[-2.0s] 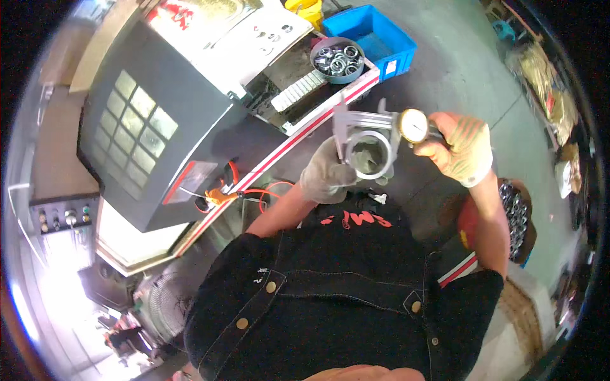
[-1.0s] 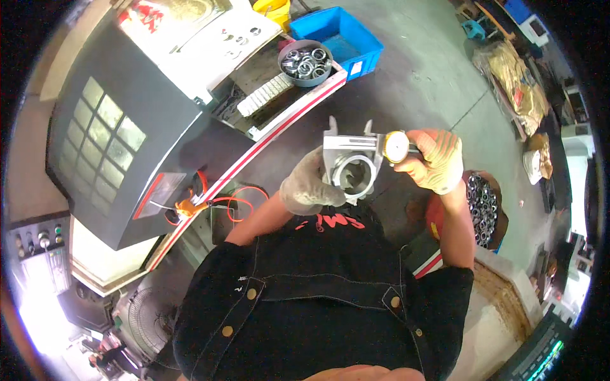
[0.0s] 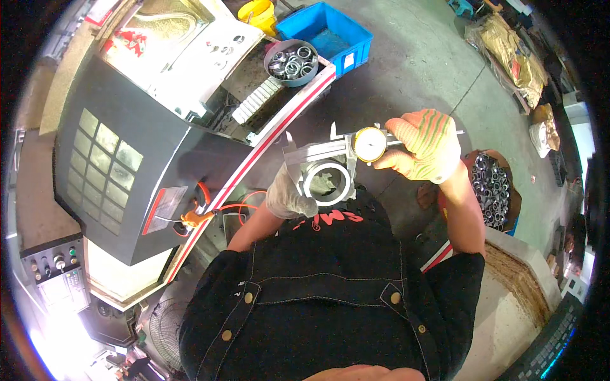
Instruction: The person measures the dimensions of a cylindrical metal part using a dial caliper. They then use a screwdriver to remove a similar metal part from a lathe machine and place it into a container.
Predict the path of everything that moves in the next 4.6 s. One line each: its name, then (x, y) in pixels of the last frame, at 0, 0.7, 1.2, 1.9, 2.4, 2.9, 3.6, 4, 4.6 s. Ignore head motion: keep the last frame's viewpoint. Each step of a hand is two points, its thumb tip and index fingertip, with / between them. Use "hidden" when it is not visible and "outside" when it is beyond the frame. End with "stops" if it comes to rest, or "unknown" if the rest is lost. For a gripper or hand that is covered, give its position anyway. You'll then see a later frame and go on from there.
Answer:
silver metal ring: (327, 184) (328, 177) (339, 163) (338, 158) (342, 160) (343, 152) stops
dial caliper: (355, 147) (354, 140) (365, 136) (368, 130) (370, 130) (377, 126) stops
left hand: (311, 215)/(335, 146) (325, 195)/(334, 139) (332, 182)/(351, 143) (329, 177)/(349, 136) (335, 180)/(352, 137) (344, 166)/(348, 134) (339, 167)/(346, 129) stops
right hand: (377, 167)/(396, 132) (373, 165)/(390, 132) (375, 153)/(383, 137) (377, 145)/(386, 132) (377, 148)/(386, 134) (384, 143)/(395, 125) (385, 144)/(400, 126) stops

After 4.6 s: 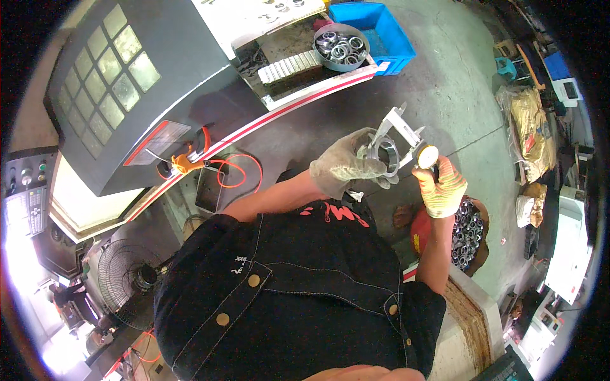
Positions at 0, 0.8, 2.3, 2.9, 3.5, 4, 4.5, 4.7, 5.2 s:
silver metal ring: (384, 156) (372, 154) (358, 134) (359, 139) (360, 141) (361, 142) (375, 149) (374, 147) (374, 152)
dial caliper: (417, 147) (405, 138) (395, 119) (396, 121) (398, 123) (398, 124) (414, 135) (415, 139) (418, 140)
left hand: (382, 171)/(390, 136) (371, 168)/(381, 144) (339, 126)/(370, 130) (343, 131)/(371, 134) (350, 141)/(369, 131) (353, 138)/(370, 132) (376, 168)/(374, 133) (374, 162)/(375, 128) (376, 160)/(379, 135)
right hand: (412, 166)/(431, 157) (405, 165)/(430, 156) (403, 148)/(431, 142) (405, 150)/(433, 148) (406, 156)/(434, 150) (409, 154)/(431, 145) (411, 158)/(431, 150) stops

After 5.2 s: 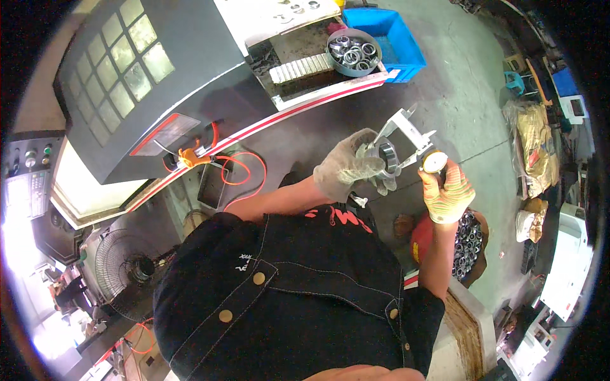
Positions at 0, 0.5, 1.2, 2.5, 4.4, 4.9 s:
dial caliper: (425, 150) (424, 150) (419, 148) (418, 149) (416, 139) (418, 137)
left hand: (385, 167)/(389, 143) (380, 163)/(390, 142) (378, 151)/(386, 146) (370, 149)/(386, 147) (372, 154)/(390, 135) (369, 149)/(391, 136)

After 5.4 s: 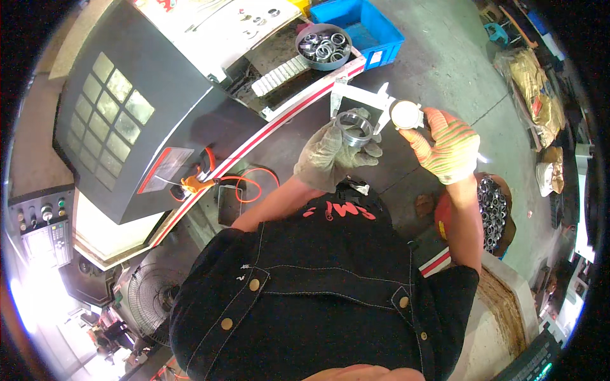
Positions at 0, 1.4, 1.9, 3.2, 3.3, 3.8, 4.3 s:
right hand: (404, 131)/(425, 111) (399, 135)/(419, 112) (400, 136)/(419, 118) (405, 131)/(422, 114) (404, 131)/(422, 115) (401, 134)/(422, 123) (401, 136)/(423, 121)

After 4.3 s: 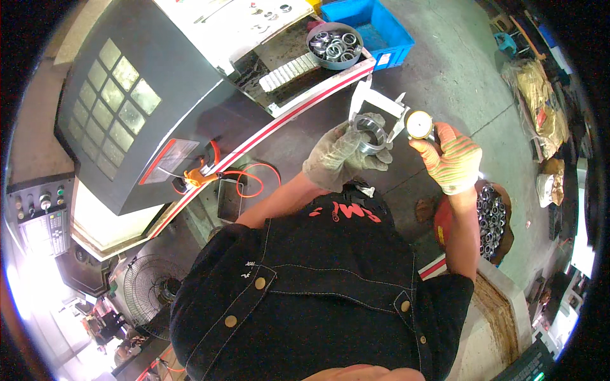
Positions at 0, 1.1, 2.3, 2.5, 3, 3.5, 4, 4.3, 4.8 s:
silver metal ring: (369, 135) (363, 147) (366, 153) (366, 152) (363, 149) (362, 150) (355, 137) (351, 136) (352, 133)
dial caliper: (406, 115) (398, 122) (403, 126) (402, 126) (399, 124) (398, 124) (387, 110) stops
left hand: (354, 132)/(378, 122) (347, 150)/(374, 132) (353, 159)/(375, 137) (354, 157)/(376, 137) (352, 153)/(373, 137) (350, 153)/(373, 137) (337, 130)/(369, 129) (328, 129)/(365, 129) (324, 130)/(366, 126)
right hand: (411, 141)/(433, 128) (408, 151)/(433, 137) (410, 154)/(430, 132) (409, 153)/(430, 132) (407, 151)/(429, 133) (408, 152)/(429, 134) (405, 139)/(431, 126) stops

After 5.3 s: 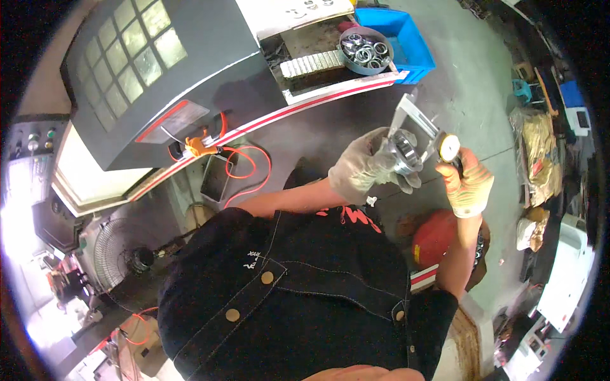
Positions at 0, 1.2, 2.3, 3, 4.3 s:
silver metal ring: (404, 152) (324, 126) (291, 84) (342, 38) (321, 4)
dial caliper: (437, 136) (380, 111) (330, 71) (360, 42) outside
left hand: (394, 155)/(410, 139) (308, 127)/(341, 114) (275, 82)/(304, 78) (333, 34)/(338, 34) (322, 6)/outside
right hand: (437, 159)/(452, 149) (378, 133)/(399, 120) (338, 91)/(356, 76) (373, 52)/(381, 60) (363, 9)/outside

